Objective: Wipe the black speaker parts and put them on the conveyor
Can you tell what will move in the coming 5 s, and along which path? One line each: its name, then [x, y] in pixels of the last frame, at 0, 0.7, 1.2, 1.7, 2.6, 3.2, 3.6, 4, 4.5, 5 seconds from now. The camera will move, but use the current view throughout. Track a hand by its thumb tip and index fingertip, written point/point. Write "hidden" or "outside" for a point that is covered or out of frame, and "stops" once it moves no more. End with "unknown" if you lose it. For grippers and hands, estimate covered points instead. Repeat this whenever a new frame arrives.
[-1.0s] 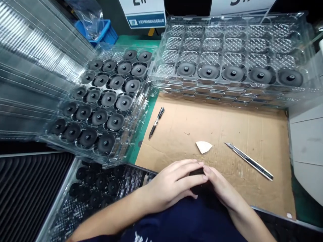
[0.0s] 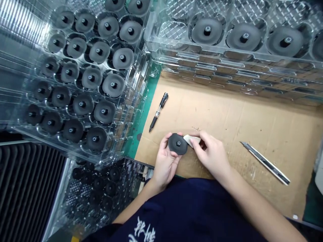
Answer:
black round speaker part: [178, 144] [178, 145] [186, 165] [199, 178] [227, 217] [212, 179] [210, 210] [216, 210] [210, 213] [211, 227]
white wedge sponge: [192, 141] [186, 159] [191, 165] [212, 197] [239, 193] [226, 240] outside [240, 217] [219, 174] [209, 216]
left hand: [177, 151]/[171, 136] [178, 152]/[172, 136] [191, 167]/[187, 142] [207, 193]/[200, 159] outside/[223, 181] [210, 199]/[209, 164] [218, 225]/[210, 176] [210, 213]/[213, 184] [198, 226]/[210, 178] [202, 224]/[214, 196]
right hand: [188, 151]/[184, 147] [189, 152]/[184, 149] [207, 163]/[197, 150] [214, 207]/[201, 190] [251, 206]/[230, 189] outside/[229, 231] outside/[217, 241] [255, 239]/[220, 215] [221, 174]/[211, 163] [246, 240]/[229, 221]

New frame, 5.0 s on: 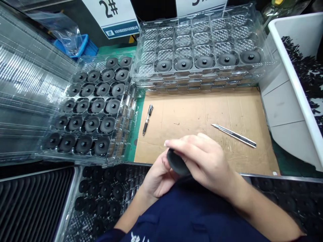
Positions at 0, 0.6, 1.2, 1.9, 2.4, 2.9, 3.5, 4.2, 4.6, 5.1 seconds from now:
black round speaker part: [178, 162] [181, 165] [171, 148] [174, 158] [175, 154] [176, 147] [177, 152] [175, 151] [172, 154] [170, 158]
white wedge sponge: [168, 145] hidden hidden [184, 151] [188, 162] [165, 155] [196, 136] [179, 158] [179, 146] [179, 140]
left hand: [169, 157]/[180, 148] [168, 162]/[177, 147] [171, 161]/[164, 134] [174, 159]/[171, 135] [173, 164]/[174, 137] [180, 156]/[183, 142] [172, 156]/[178, 137] [174, 156]/[173, 136] unknown
right hand: [190, 153]/[178, 144] [197, 154]/[182, 143] [192, 155]/[182, 143] [190, 162]/[180, 146] [190, 165]/[178, 157] [177, 158]/[164, 154] [199, 145]/[193, 136] [189, 161]/[178, 156] [178, 154]/[165, 154] [192, 137]/[187, 134]

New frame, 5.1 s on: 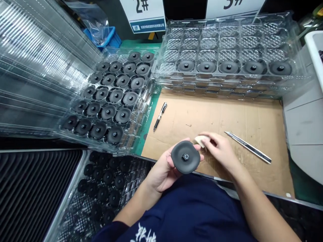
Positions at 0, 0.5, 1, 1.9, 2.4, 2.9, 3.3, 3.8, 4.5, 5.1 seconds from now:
black round speaker part: [185, 157] [186, 142] [181, 149] [186, 149] [174, 142] [175, 142] [175, 142] [174, 141] [178, 145] [184, 137]
white wedge sponge: [201, 141] [182, 154] [196, 141] [200, 141] stops
silver utility knife: [248, 147] [248, 147] [248, 147] [245, 145] [219, 160] [219, 161] [219, 160] [234, 155] [243, 146] [243, 146]
left hand: [175, 160]/[188, 141] [180, 153]/[188, 145] [166, 150]/[181, 136] [195, 163]/[172, 129] [187, 155]/[159, 130] [186, 155]/[160, 131] [187, 154]/[162, 130] [186, 152]/[159, 128] [188, 154]/[164, 135] [172, 139]/[180, 142]
right hand: [204, 140]/[199, 137] [188, 150]/[175, 149] [197, 141]/[193, 136] [234, 140]/[233, 136] [206, 160]/[198, 149] [206, 161]/[198, 150] [205, 160]/[198, 148] [221, 151]/[217, 143] [199, 167]/[190, 157] [190, 138]/[188, 142]

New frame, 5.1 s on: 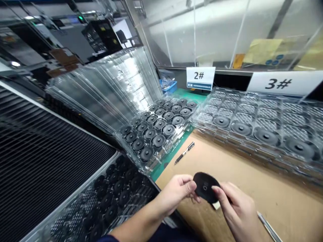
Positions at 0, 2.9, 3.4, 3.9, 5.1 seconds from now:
black round speaker part: [206, 187] [176, 97] stops
left hand: [196, 183]/[200, 189] [182, 198]/[198, 173] [187, 213]/[199, 175] [194, 223]/[199, 178] [196, 211]/[202, 189]

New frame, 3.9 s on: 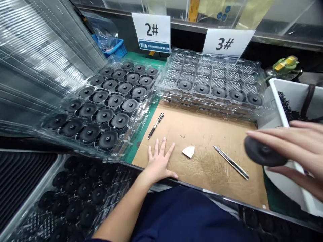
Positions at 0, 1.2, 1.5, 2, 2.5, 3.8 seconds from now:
black round speaker part: hidden [179, 161] [166, 153] [165, 150] [169, 154] hidden
white wedge sponge: [189, 152] [189, 152] [188, 149] [183, 143] [168, 158] [194, 153]
left hand: [176, 178]/[173, 144] [177, 169]/[177, 150] [161, 154]/[167, 145] [163, 152]/[164, 140] [173, 156]/[171, 140] unknown

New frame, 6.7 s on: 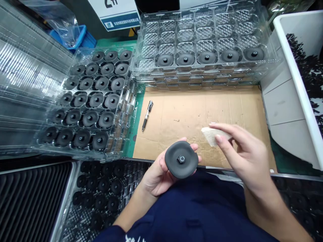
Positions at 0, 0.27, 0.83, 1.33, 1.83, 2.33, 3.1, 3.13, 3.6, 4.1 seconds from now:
black round speaker part: [181, 159] [182, 162] [177, 150] [172, 144] [169, 141] [168, 142] [172, 139] [169, 140] [179, 149] hidden
white wedge sponge: [213, 136] [183, 150] [175, 131] [199, 134] [154, 149] [180, 128] [165, 149] [169, 155] [190, 142] [164, 144]
left hand: [167, 159]/[185, 141] [172, 159]/[185, 150] [165, 154]/[178, 136] [160, 149]/[172, 129] [172, 146]/[169, 127] [157, 146]/[166, 128] [174, 145]/[171, 127] [174, 146]/[170, 127] [174, 157]/[176, 131] unknown
right hand: [212, 142]/[205, 131] [189, 154]/[173, 153] [187, 138]/[175, 134] [199, 139]/[193, 130] [173, 160]/[159, 149] [192, 133]/[182, 125] [179, 157]/[166, 144] [177, 157]/[164, 148] [195, 154]/[182, 142] [185, 149]/[170, 141]

